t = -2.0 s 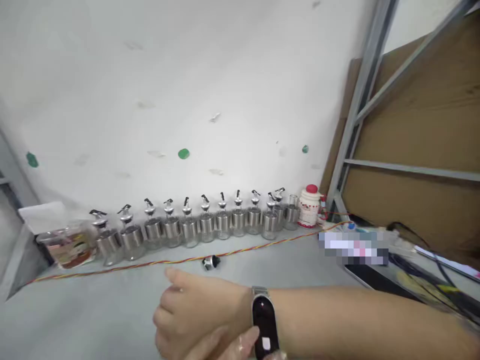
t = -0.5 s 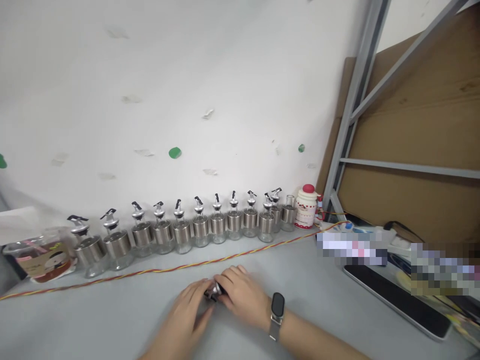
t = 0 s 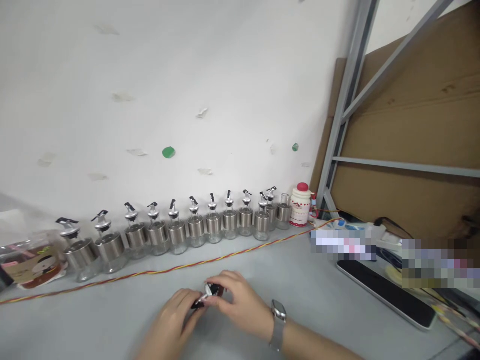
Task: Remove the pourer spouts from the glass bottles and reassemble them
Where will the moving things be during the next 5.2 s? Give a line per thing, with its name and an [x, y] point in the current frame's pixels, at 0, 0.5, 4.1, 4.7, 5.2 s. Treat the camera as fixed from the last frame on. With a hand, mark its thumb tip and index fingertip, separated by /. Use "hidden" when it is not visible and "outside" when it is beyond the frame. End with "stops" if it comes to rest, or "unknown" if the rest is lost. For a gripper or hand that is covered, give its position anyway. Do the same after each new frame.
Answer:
black spout lever: [198, 304] [206, 310] hidden hidden hidden
right hand: [207, 299]/[204, 285] [213, 275]/[217, 304] [173, 332]/[180, 333] [172, 301]/[176, 300] [165, 307]/[178, 297]

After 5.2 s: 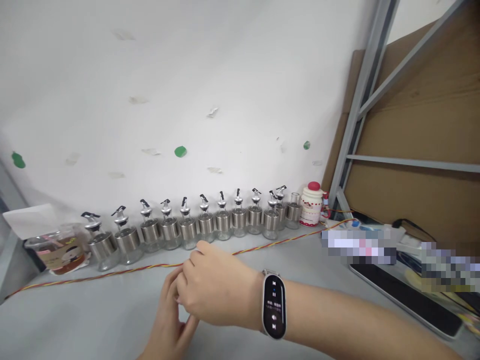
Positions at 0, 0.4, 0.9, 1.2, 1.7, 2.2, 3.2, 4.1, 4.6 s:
silver pourer spout: hidden hidden [222, 309] [221, 301] [218, 298] [218, 295] [212, 297] [210, 287] [215, 309]
black rubber stopper: hidden hidden hidden hidden hidden [223, 294] [220, 293] [237, 268] [237, 268]
black spout lever: hidden hidden [218, 319] [210, 305] [210, 305] [207, 306] [201, 307] hidden hidden
left hand: [194, 299]/[190, 271] [201, 313]/[205, 290] [222, 317]/[217, 316] [215, 304]/[216, 318] [215, 307]/[214, 313] [212, 292]/[214, 323] [208, 279]/[205, 312] [207, 279]/[206, 306] [211, 286]/[211, 322]
right hand: [182, 296]/[193, 288] [195, 293]/[207, 291] [218, 281]/[223, 307] [222, 276]/[223, 305] [220, 277]/[225, 306] [221, 283]/[226, 303] [223, 294]/[221, 302] [231, 264]/[239, 267] [221, 327]/[206, 299]

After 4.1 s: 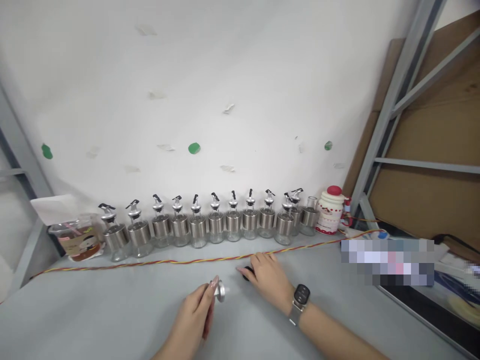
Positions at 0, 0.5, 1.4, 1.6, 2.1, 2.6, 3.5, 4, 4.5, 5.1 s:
silver pourer spout: [220, 290] [224, 314] [228, 304] [234, 293] [237, 287] [236, 294] [233, 320] [234, 320] [232, 315] [232, 303]
small black spout cap: hidden hidden [218, 288] [213, 284] [204, 276] [214, 290] stops
black spout lever: hidden hidden hidden [227, 280] [225, 279] [226, 295] [221, 303] [215, 298] hidden hidden
left hand: [217, 281]/[214, 310] [221, 289]/[220, 328] [223, 292]/[214, 314] [216, 292]/[208, 318] [205, 277]/[207, 276] [223, 298]/[226, 300] [226, 305]/[226, 319] [225, 299]/[228, 322] [228, 295]/[232, 323] [224, 290]/[228, 316]
right hand: [242, 268]/[249, 271] [230, 334]/[215, 303] [227, 320]/[228, 308] [233, 303]/[237, 299] [238, 296]/[233, 282] [241, 302]/[230, 281] [229, 334]/[230, 318] [234, 324]/[231, 319] [232, 326]/[230, 315] [229, 320]/[226, 306]

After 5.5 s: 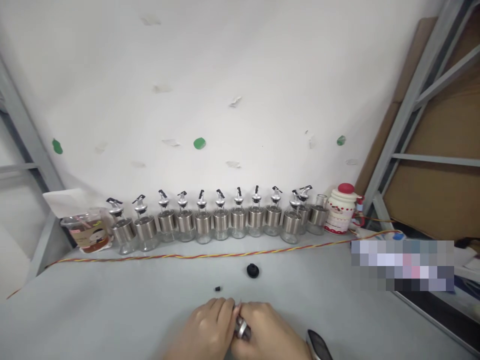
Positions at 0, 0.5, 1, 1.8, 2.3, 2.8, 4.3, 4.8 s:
silver pourer spout: [241, 328] [238, 317] [241, 312] [241, 319] [250, 285] [260, 265] [235, 258] [235, 258]
black spout lever: hidden hidden [229, 295] [219, 278] [213, 268] [216, 284] [222, 273] [222, 273]
glass bottle with steel sleeve: [291, 226] [291, 226] [291, 226] [291, 226] [291, 226] [291, 226] [287, 237] [241, 306]
silver pourer spout with black lever: [295, 201] [295, 201] [295, 201] [295, 201] [295, 201] [295, 201] [300, 201] [257, 239]
left hand: [233, 315]/[237, 315] [231, 306]/[238, 297] [232, 297]/[237, 299] [230, 301]/[232, 323] [211, 255]/[214, 285] [217, 282]/[213, 276] [222, 285]/[223, 265] unknown
right hand: [238, 330]/[234, 334] [233, 316]/[230, 317] [238, 317]/[234, 319] [239, 333]/[238, 334] [247, 291]/[249, 290] [255, 270]/[255, 253] [298, 208]/[290, 206] [261, 244]/[249, 246]

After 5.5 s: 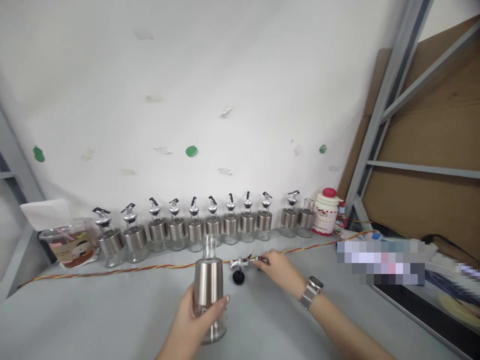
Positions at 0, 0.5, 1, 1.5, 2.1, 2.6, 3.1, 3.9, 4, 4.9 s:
glass bottle with steel sleeve: [209, 288] [227, 286] [285, 224] [280, 227] [277, 222] stops
silver pourer spout with black lever: [257, 260] [251, 264] [245, 270] [245, 270] [245, 270] [245, 270] hidden hidden hidden hidden
glass bottle with steel sleeve: [195, 232] [195, 232] [195, 232] [195, 232] [195, 232] [195, 232] [189, 243] [246, 315] [239, 318] [194, 233]
silver pourer spout with black lever: [193, 208] [193, 208] [193, 208] [193, 208] [193, 208] [193, 208] [188, 217] [265, 261] [274, 255] [253, 266]
left hand: [226, 296]/[218, 291] [223, 308]/[212, 276] [216, 294]/[213, 271] [215, 293]/[214, 273] [213, 294]/[215, 275] [203, 289]/[205, 269] [192, 275]/[183, 254] [242, 348]/[245, 318] [220, 328]/[242, 335] [202, 242]/[187, 236]
right hand: [255, 258]/[262, 261] [221, 303]/[229, 268] [277, 220]/[289, 216] [275, 227]/[284, 221] [277, 233]/[278, 227] [214, 227]/[218, 219] [187, 231]/[190, 227] [252, 252]/[251, 269] [260, 251]/[257, 262] [246, 268]/[255, 270]

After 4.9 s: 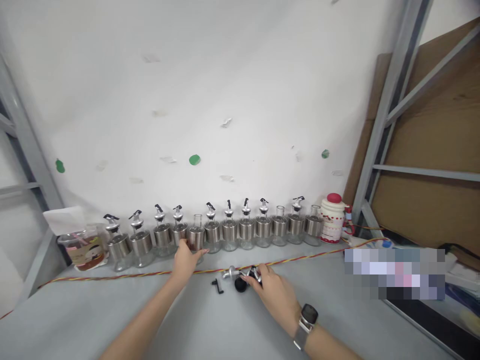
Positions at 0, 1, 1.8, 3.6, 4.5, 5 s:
silver pourer spout with black lever: [113, 224] [112, 224] [110, 226] [110, 222] [201, 291] [208, 289]
left hand: [205, 247]/[191, 241] [119, 223]/[113, 219] [119, 228]/[109, 225] [121, 217]/[111, 212] [205, 299]/[202, 286] [148, 221]/[130, 216]
right hand: [248, 275]/[258, 277] [245, 283]/[249, 286] [243, 286]/[245, 291] [241, 290]/[245, 296] [249, 275]/[251, 290] [246, 280]/[249, 296]

